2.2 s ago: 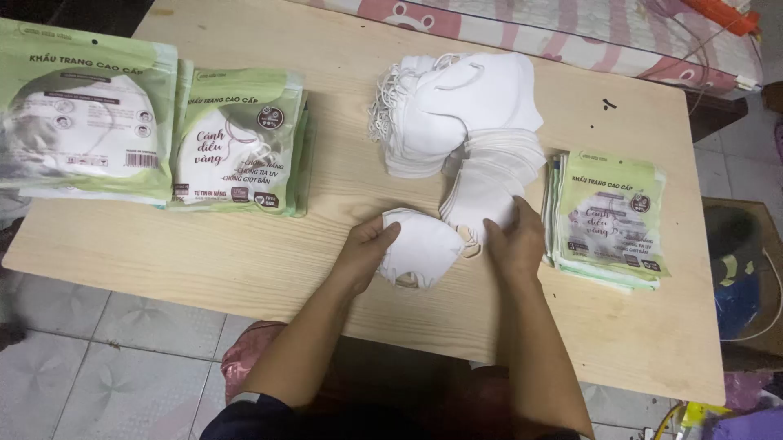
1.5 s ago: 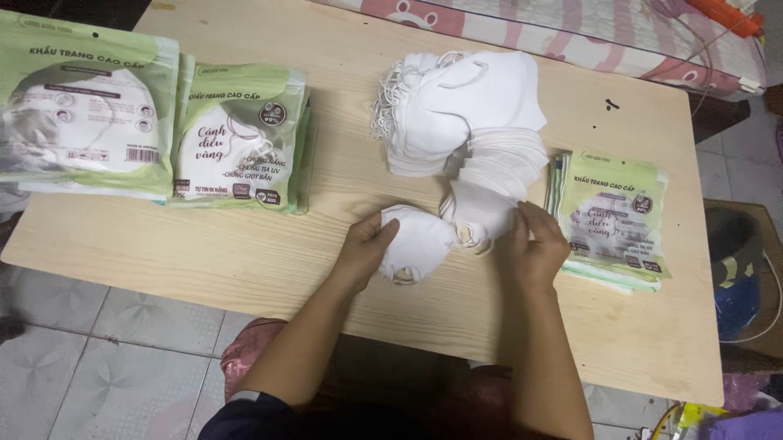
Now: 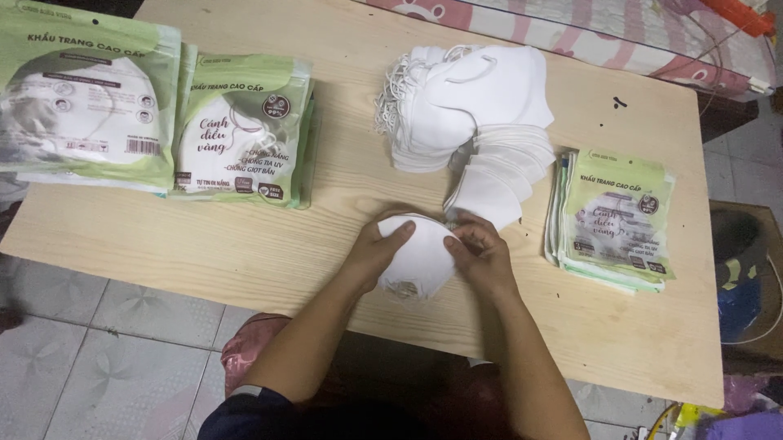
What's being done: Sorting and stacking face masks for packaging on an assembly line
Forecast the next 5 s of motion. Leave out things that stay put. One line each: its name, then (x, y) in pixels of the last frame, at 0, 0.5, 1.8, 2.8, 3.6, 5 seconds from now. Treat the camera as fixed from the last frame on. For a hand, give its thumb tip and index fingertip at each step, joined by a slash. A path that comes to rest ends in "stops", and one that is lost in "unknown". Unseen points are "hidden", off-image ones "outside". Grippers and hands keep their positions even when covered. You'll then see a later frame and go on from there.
stack of white face masks: (417, 255) (426, 247) (414, 234) (422, 242) (409, 233) (423, 246)
white face mask: (418, 251) (427, 243) (415, 233) hidden hidden hidden
white face mask: hidden (485, 197) (493, 200) (423, 240) hidden hidden
white face mask: hidden hidden hidden (482, 197) (490, 238) (426, 242)
left hand: (412, 220)/(414, 214) (429, 230)/(403, 191) (400, 226)/(409, 214) (405, 219)/(412, 218) (391, 210)/(402, 212) (404, 220)/(413, 230)
right hand: (446, 237)/(452, 234) (445, 233)/(451, 220) (534, 211)/(538, 205) (488, 221)/(526, 194) (529, 230)/(529, 222) (475, 224)/(488, 214)

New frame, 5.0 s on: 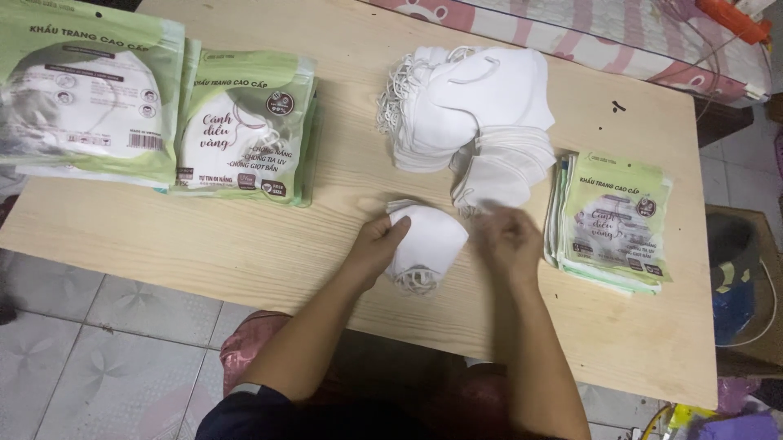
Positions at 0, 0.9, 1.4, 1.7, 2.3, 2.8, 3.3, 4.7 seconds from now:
stack of white face masks: (426, 243) (420, 242) (412, 235) (412, 236) (425, 249) (428, 246) stops
white face mask: (492, 186) (498, 203) (498, 221) (507, 225) (433, 240) (431, 243) hidden hidden
white face mask: hidden hidden hidden hidden (497, 209) (492, 213) (506, 215) (436, 250)
left hand: (407, 218)/(416, 227) (403, 216)/(412, 226) (396, 208)/(407, 220) (395, 207)/(405, 217) (414, 220)/(420, 225) (404, 228)/(399, 193) (405, 225)/(422, 213) (410, 224)/(417, 231)
right hand: (477, 222)/(490, 212) (528, 215)/(534, 209) (537, 231)/(541, 216) (553, 226)/(546, 223) (473, 233)/(468, 234) (496, 229)/(532, 201) (539, 216)/(545, 213) (486, 224)/(488, 212)

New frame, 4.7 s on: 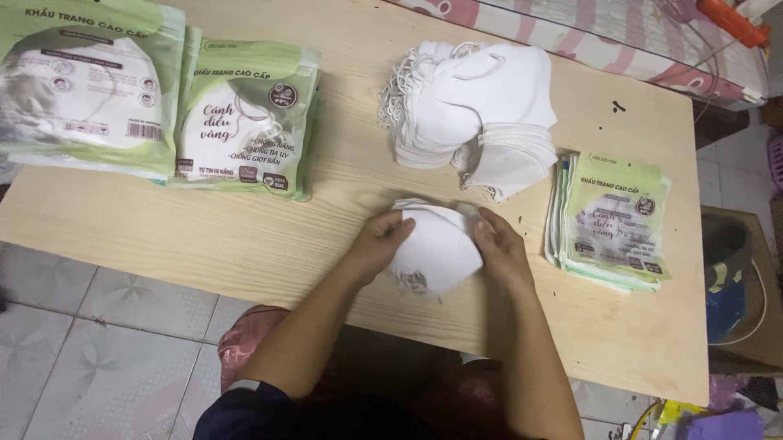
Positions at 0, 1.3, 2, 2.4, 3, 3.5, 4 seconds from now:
stack of white face masks: (434, 246) (431, 250) (417, 235) (420, 243) (422, 246) (413, 236) (420, 253)
small bunch of white face masks: (511, 163) (511, 163) (502, 222) (489, 244) (493, 243) (474, 245) (474, 245)
white face mask: hidden hidden hidden hidden hidden (507, 246) (445, 251)
left hand: (412, 221)/(418, 228) (417, 221)/(420, 233) (398, 205)/(403, 208) (407, 210)/(408, 211) (403, 217)/(406, 211) (383, 207)/(393, 208) (404, 216)/(420, 220)
right hand: (487, 221)/(489, 210) (490, 213)/(497, 196) (515, 223)/(524, 206) (494, 235)/(508, 219) (494, 239)/(511, 224) (539, 243)/(551, 235) (476, 239)/(482, 231)

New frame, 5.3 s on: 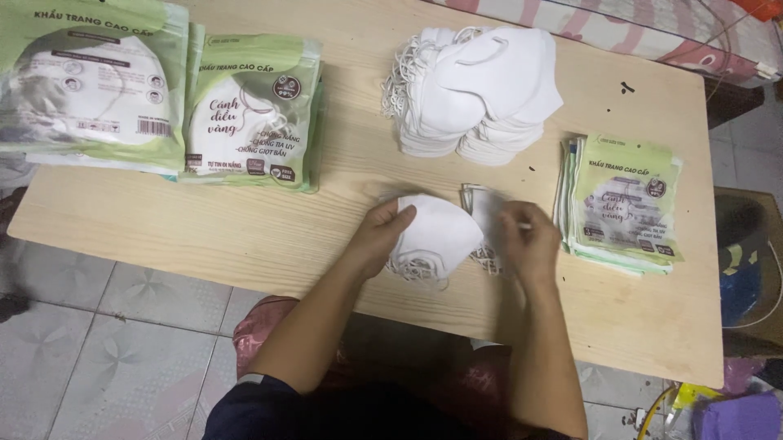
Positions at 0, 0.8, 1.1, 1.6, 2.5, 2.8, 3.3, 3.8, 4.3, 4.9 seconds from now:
white face mask: hidden (521, 220) (479, 235) (443, 238) (461, 245) (434, 240) (432, 225) hidden hidden hidden
white face mask: hidden hidden hidden hidden hidden hidden hidden (496, 220) (493, 219) (430, 228)
left hand: (412, 207)/(424, 203) (405, 204)/(414, 198) (405, 205)/(416, 201) (412, 207)/(423, 204) (414, 205)/(423, 204) (410, 205)/(425, 207) (407, 202)/(414, 198) (406, 206)/(394, 172) (410, 210)/(420, 201) (408, 202)/(415, 202)
right hand: (501, 215)/(504, 208) (552, 214)/(560, 211) (499, 228)/(507, 211) (472, 226)/(479, 216) (483, 226)/(485, 219) (460, 225)/(462, 219) (502, 212)/(518, 195) (514, 229)/(540, 205) (522, 212)/(527, 215) (483, 212)/(484, 205)

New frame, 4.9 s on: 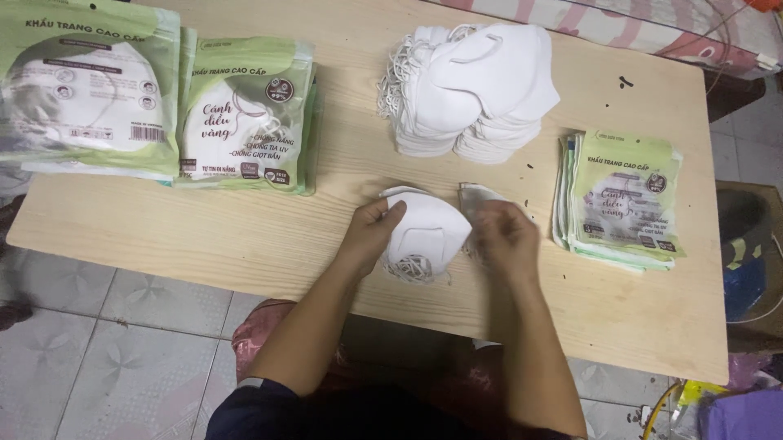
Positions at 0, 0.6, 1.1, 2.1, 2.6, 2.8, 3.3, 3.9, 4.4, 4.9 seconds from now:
white face mask: hidden (492, 219) (488, 228) (478, 226) (430, 231) (429, 229) hidden hidden hidden hidden
white face mask: hidden hidden hidden hidden hidden hidden (491, 219) (506, 213) (423, 232) (416, 230)
left hand: (403, 203)/(411, 202) (398, 202)/(404, 194) (394, 197)/(408, 206) (397, 202)/(410, 196) (402, 203)/(420, 201) (408, 207)/(419, 204) (391, 192)/(398, 190) (395, 209)/(408, 193) (400, 204)/(405, 207) (391, 209)/(394, 203)
right hand: (479, 212)/(480, 204) (511, 226)/(531, 208) (519, 212)/(524, 206) (511, 210)/(513, 210) (465, 215)/(469, 213) (466, 211)/(471, 207) (498, 228)/(524, 199) (547, 209)/(550, 206) (447, 220)/(449, 211) (491, 224)/(520, 201)

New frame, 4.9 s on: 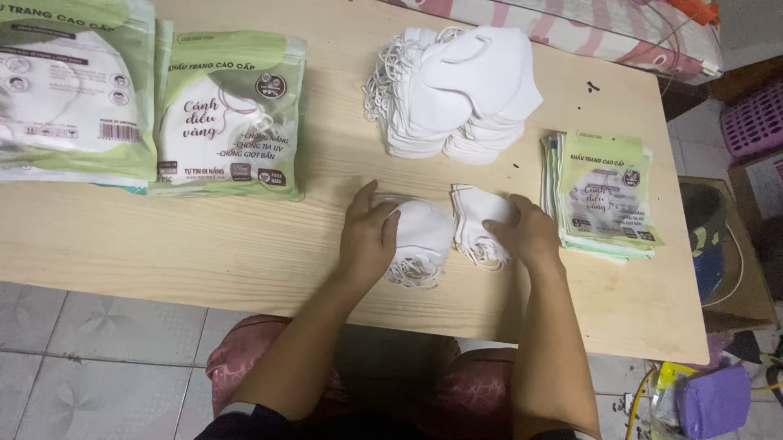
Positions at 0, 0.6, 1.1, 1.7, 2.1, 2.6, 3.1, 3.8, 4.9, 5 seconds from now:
white face mask: (482, 215) (507, 211) (431, 234) (421, 227) hidden hidden hidden hidden hidden hidden
white face mask: hidden hidden hidden hidden (480, 221) (489, 220) (426, 235) (420, 228) hidden hidden
white face mask: hidden hidden hidden hidden hidden hidden hidden (479, 218) (419, 235) (421, 235)
left hand: (393, 210)/(394, 203) (395, 203)/(406, 200) (406, 203)/(421, 212) (393, 206)/(402, 208) (399, 213)/(401, 194) (392, 207)/(402, 199) (399, 210)/(409, 203) (396, 220)/(387, 182) (394, 211)/(403, 209) (396, 209)/(404, 211)
right hand: (487, 222)/(512, 199) (540, 194)/(541, 195) (455, 217)/(459, 211) (485, 225)/(507, 195) (503, 220)/(510, 211) (516, 207)/(522, 200) (444, 218)/(448, 207) (502, 213)/(509, 204) (452, 205)/(453, 194) (480, 203)/(481, 192)

